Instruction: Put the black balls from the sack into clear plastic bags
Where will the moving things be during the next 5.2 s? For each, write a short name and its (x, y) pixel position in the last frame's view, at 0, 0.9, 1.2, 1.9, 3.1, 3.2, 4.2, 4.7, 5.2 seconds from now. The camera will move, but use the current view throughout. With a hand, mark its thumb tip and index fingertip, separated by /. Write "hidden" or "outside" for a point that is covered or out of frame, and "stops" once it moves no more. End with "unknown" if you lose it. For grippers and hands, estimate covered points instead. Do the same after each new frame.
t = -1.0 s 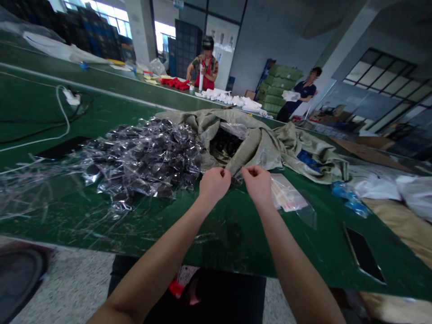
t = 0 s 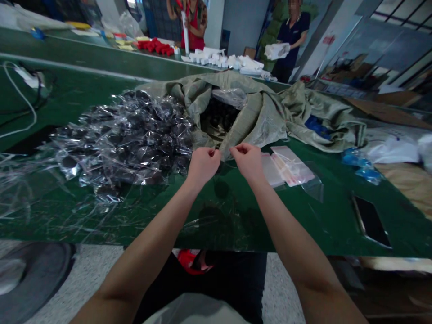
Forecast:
black ball in a clear plastic bag: (225, 168) (226, 168) (226, 167) (232, 166) (233, 168) (234, 168) (233, 169) (234, 169) (237, 168)
left hand: (216, 151)/(214, 163) (225, 146)/(220, 152) (226, 145)/(221, 151) (228, 147)/(225, 156) (239, 152)/(240, 151) (244, 154)/(245, 153) (240, 150)/(240, 149) (246, 153)/(245, 156) (215, 121)/(214, 123)
right hand: (233, 148)/(233, 154) (241, 154)/(240, 154) (229, 166)/(230, 165) (244, 158)/(243, 160) (246, 155)/(243, 156) (246, 155)/(243, 156) (246, 158)/(241, 159) (247, 158)/(241, 159) (251, 155)/(246, 158)

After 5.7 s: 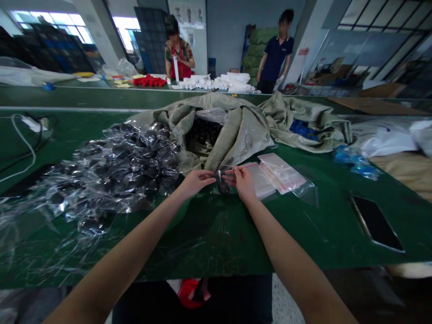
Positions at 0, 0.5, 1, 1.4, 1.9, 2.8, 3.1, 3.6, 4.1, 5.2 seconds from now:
left hand: (217, 181)/(215, 177) (213, 178)/(213, 181) (210, 177)/(211, 181) (210, 178)/(211, 181) (210, 178)/(210, 181) (209, 181)/(211, 179) (209, 180)/(211, 177) (208, 180)/(210, 178) (207, 175)/(205, 184) (215, 185)/(211, 188)
right hand: (234, 166)/(233, 169) (228, 181)/(226, 179) (229, 180)/(227, 180) (228, 176)/(228, 176) (228, 178)/(227, 177) (229, 179)/(227, 178) (230, 180)/(227, 178) (227, 182)/(226, 178) stops

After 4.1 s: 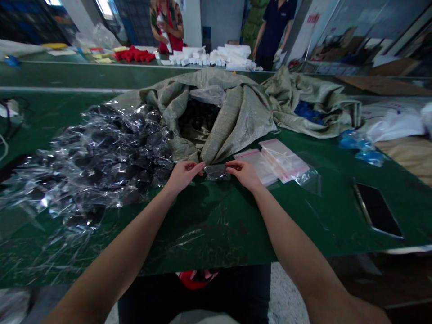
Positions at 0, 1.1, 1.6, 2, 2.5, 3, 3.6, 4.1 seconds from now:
black ball in a clear plastic bag: (216, 172) (217, 170) (217, 165) (217, 165) (214, 166) (148, 100) hidden hidden
left hand: (204, 164)/(202, 174) (214, 175)/(209, 178) (211, 168)/(206, 171) (212, 169)/(206, 170) (211, 169)/(207, 171) (142, 102)/(141, 109) (202, 129)/(200, 124) (214, 129)/(214, 122)
right hand: (227, 170)/(226, 165) (227, 168)/(226, 163) (225, 164)/(225, 166) (226, 167)/(228, 167) (223, 168)/(222, 168) (241, 170)/(245, 166) (253, 166)/(250, 166) (254, 158)/(251, 158)

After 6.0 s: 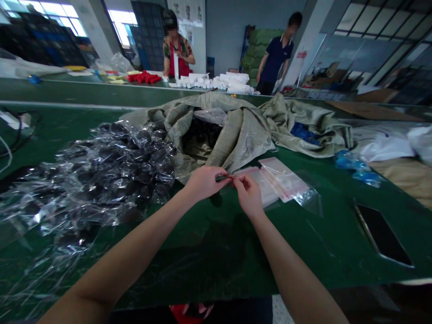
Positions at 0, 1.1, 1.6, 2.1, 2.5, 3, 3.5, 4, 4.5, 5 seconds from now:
black ball: (220, 178) (224, 194) (224, 194) (217, 188) (226, 178) (220, 181) (220, 182) (229, 177) (231, 175) (223, 170)
clear plastic bag: (233, 178) (227, 184) (225, 180) (199, 160) (211, 177) (213, 181) (219, 181) (227, 176) (229, 176) (228, 170)
left hand: (230, 180)/(228, 179) (220, 176)/(215, 179) (218, 179)/(212, 185) (195, 161)/(192, 164) (208, 172)/(205, 174) (213, 173)/(209, 178) (217, 176)/(214, 179) (221, 175)/(218, 179) (223, 177)/(221, 181) (213, 164)/(212, 172)
right hand: (235, 179)/(234, 183) (235, 184)/(236, 192) (237, 188)/(241, 199) (215, 192)/(219, 186) (226, 184)/(225, 174) (219, 189)/(220, 174) (220, 189)/(221, 175) (228, 187)/(235, 166) (236, 178)/(234, 173) (234, 163)/(234, 164)

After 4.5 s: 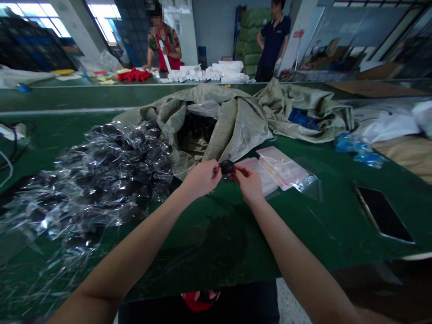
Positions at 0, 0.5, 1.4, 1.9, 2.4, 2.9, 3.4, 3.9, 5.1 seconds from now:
black ball: (227, 167) (218, 162) (212, 158) (209, 170) (199, 175) (201, 177) (205, 193) (212, 189) (219, 180)
clear plastic bag: (227, 168) (220, 163) (215, 158) (216, 165) (207, 167) (208, 169) (209, 188) (215, 184) (219, 176)
left hand: (219, 170)/(218, 175) (207, 158)/(208, 166) (203, 156)/(205, 164) (205, 158)/(206, 165) (199, 154)/(202, 158) (201, 155)/(204, 161) (214, 167)/(207, 179) (214, 179)/(216, 178) (214, 168)/(214, 176)
right hand: (233, 170)/(231, 166) (228, 155)/(229, 156) (220, 148)/(223, 153) (222, 144)/(226, 150) (213, 147)/(217, 153) (212, 147)/(216, 153) (220, 162)/(221, 165) (223, 162)/(225, 167) (233, 166)/(233, 168)

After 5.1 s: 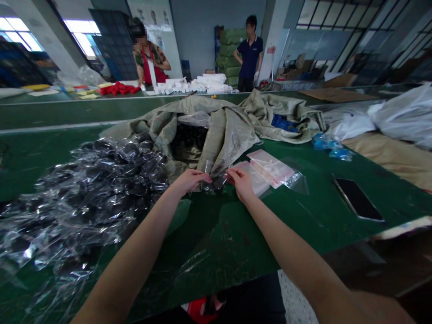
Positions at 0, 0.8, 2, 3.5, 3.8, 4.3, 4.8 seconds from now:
black ball: (216, 184) (222, 188) (219, 186) (219, 198) (214, 197) (213, 193) (212, 194)
clear plastic bag: (216, 181) (222, 186) (220, 183) (217, 191) (212, 193) stops
left hand: (210, 174)/(211, 182) (224, 174)/(223, 173) (225, 174)/(225, 174) (212, 191)/(209, 193) (208, 190)/(206, 192) (203, 189)/(202, 190) (203, 191)/(203, 187)
right hand: (228, 170)/(228, 173) (227, 174)/(222, 173) (227, 176)/(222, 177) (224, 174)/(225, 175) (220, 183)/(220, 180) (222, 185)/(219, 179) (222, 185)/(220, 184)

